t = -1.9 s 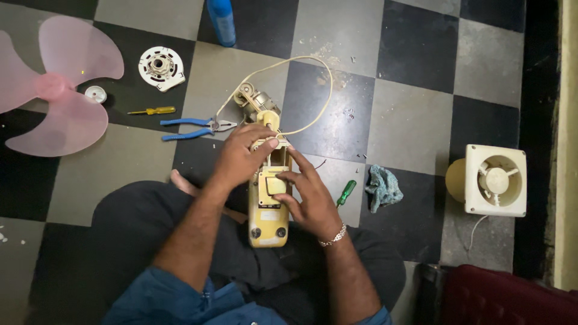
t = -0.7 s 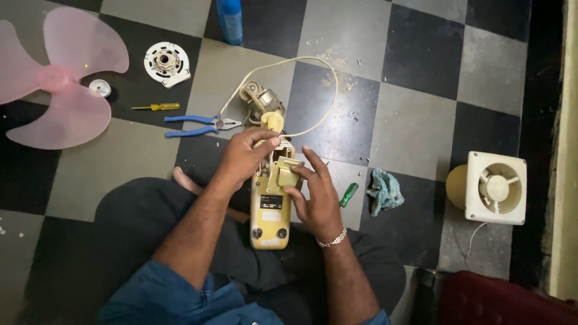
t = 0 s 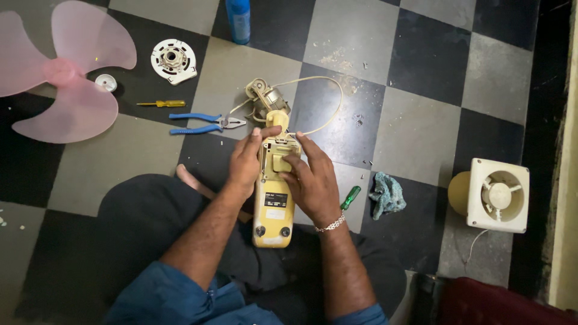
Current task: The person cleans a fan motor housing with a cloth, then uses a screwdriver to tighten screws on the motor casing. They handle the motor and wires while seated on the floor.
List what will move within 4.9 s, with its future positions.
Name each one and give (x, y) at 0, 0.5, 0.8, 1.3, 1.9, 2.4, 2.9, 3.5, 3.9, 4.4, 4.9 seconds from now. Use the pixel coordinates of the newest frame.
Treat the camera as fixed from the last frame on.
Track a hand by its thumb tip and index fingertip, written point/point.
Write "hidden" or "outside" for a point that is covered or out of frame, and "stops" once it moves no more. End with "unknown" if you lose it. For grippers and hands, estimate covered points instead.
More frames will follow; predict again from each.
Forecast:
metal mounting bracket plate: (282, 162) (274, 161) (276, 162) (279, 157) (280, 149) (280, 145) (278, 141) (275, 142) (274, 172) (276, 184) (276, 184)
left hand: (255, 130)/(279, 131) (256, 132)/(278, 132) (260, 133)/(280, 134) (267, 158)/(261, 132) (265, 166)/(271, 159) (268, 164)/(272, 159) (269, 164)/(274, 160) (268, 168)/(273, 158) (261, 152)/(262, 148) (278, 137)/(281, 130) (274, 140)/(278, 135)
right hand: (281, 175)/(289, 154) (277, 174)/(290, 151) (278, 173)/(297, 146) (282, 164)/(295, 143) (288, 166)/(289, 148) (289, 163)/(299, 141) (277, 163)/(285, 141) (282, 159)/(293, 140) (274, 190)/(283, 171) (298, 138)/(295, 132) (282, 138)/(277, 136)

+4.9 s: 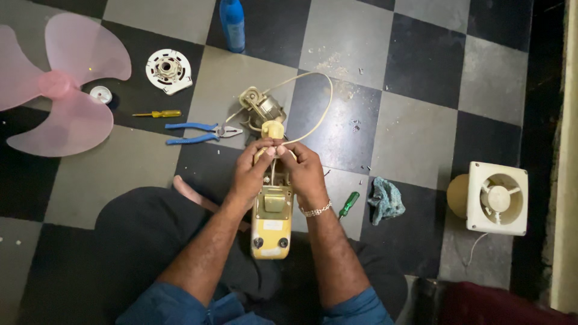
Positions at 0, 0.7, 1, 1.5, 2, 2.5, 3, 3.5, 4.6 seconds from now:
yellow fan body with motor and cord: (273, 185) (276, 179) (277, 181) (284, 184) (268, 171) (267, 173) (265, 170) (262, 170) (251, 168)
left hand: (271, 151)/(275, 145) (265, 172)/(273, 154) (247, 163)/(251, 152) (274, 144)/(290, 151) (268, 164)/(260, 149) (258, 161)/(252, 146) (258, 161)/(254, 145) (253, 161)/(269, 155) (242, 157)/(260, 148)
right hand: (279, 149)/(274, 146) (295, 170)/(295, 158) (296, 168)/(294, 161) (307, 178)/(313, 165) (317, 191)/(314, 164) (317, 204)/(300, 181) (304, 217)/(301, 192) (295, 225)/(287, 198) (282, 215)/(280, 200)

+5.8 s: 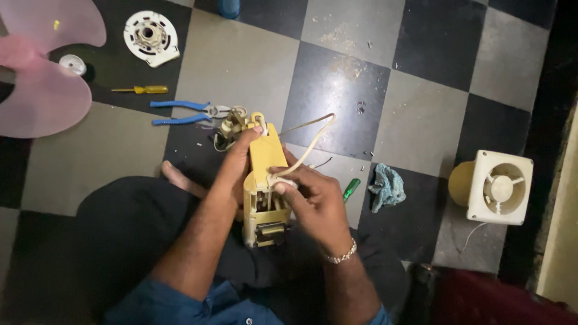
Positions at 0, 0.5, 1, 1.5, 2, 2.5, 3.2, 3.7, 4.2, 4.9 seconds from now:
yellow fan body with motor and cord: (266, 179) (265, 187) (268, 190) (271, 182) (273, 191) (268, 191) (268, 189) (266, 191) (264, 189) (260, 192)
metal mounting bracket plate: (270, 233) (270, 233) (270, 233) (270, 233) (270, 233) (270, 233) (271, 228) (268, 225) (268, 202) (260, 193)
left hand: (257, 130)/(278, 142) (239, 144)/(231, 123) (270, 175)/(279, 159) (260, 165)/(273, 148) (274, 176)/(283, 159) (286, 169)/(302, 161) (277, 170)/(286, 165) (276, 170)/(293, 168) stops
right hand: (280, 187)/(274, 173) (278, 178)/(273, 166) (284, 176)/(292, 156) (364, 143)/(361, 145) (300, 188)/(294, 162) (285, 200)/(292, 157) (272, 238)/(296, 208) (266, 235)/(268, 220) (269, 213)/(271, 197) (272, 203)/(261, 186)

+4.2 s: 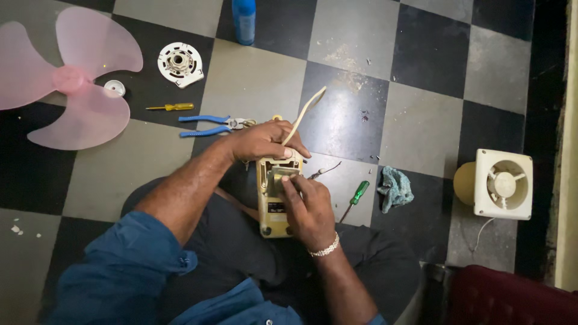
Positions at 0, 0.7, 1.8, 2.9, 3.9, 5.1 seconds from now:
metal mounting bracket plate: (283, 181) (276, 175) (277, 170) (278, 167) (272, 169) (276, 172)
left hand: (286, 158)/(305, 154) (288, 159)/(306, 156) (290, 143)/(302, 149) (281, 174)/(259, 131) (269, 176)/(265, 147) (277, 179)/(273, 151)
right hand: (284, 197)/(285, 178) (287, 188)/(276, 170) (279, 170)/(301, 148) (283, 167)/(285, 146) (363, 171)/(373, 172) (296, 169)/(296, 173)

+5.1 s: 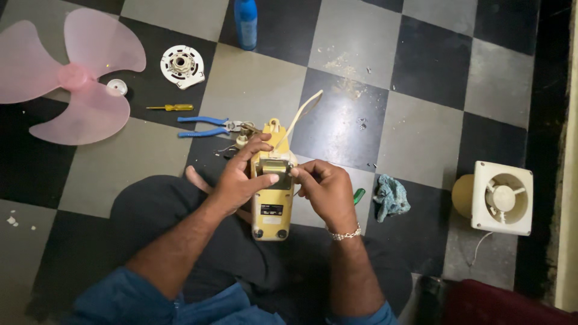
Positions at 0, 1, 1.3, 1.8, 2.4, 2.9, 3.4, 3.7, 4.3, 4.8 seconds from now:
right hand: (293, 170)/(294, 175) (284, 177)/(296, 168) (283, 168)/(297, 168) (342, 145)/(344, 146) (374, 166)/(373, 162) (386, 159)/(387, 159) (260, 177)/(263, 169) (261, 173)/(264, 166) (254, 167)/(267, 170) (256, 169)/(265, 167)

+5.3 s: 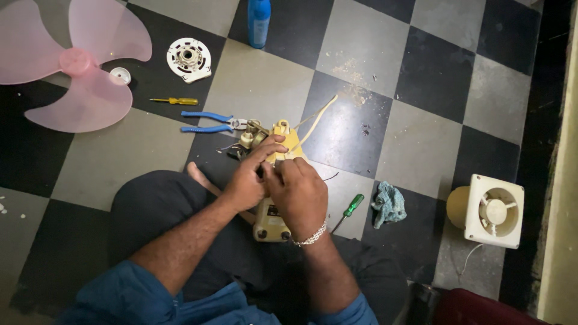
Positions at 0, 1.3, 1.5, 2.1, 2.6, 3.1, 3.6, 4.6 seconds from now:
green-handled screwdriver: (351, 209) (351, 209) (351, 209) (351, 209) (351, 209) (351, 209) (350, 202) (320, 253)
right hand: (265, 167)/(281, 173) (358, 158)/(357, 156) (304, 198)/(305, 194) (297, 194)/(301, 189) (292, 192)/(301, 191) (290, 192)/(299, 189) (357, 189)/(364, 194) (316, 268)/(334, 277)

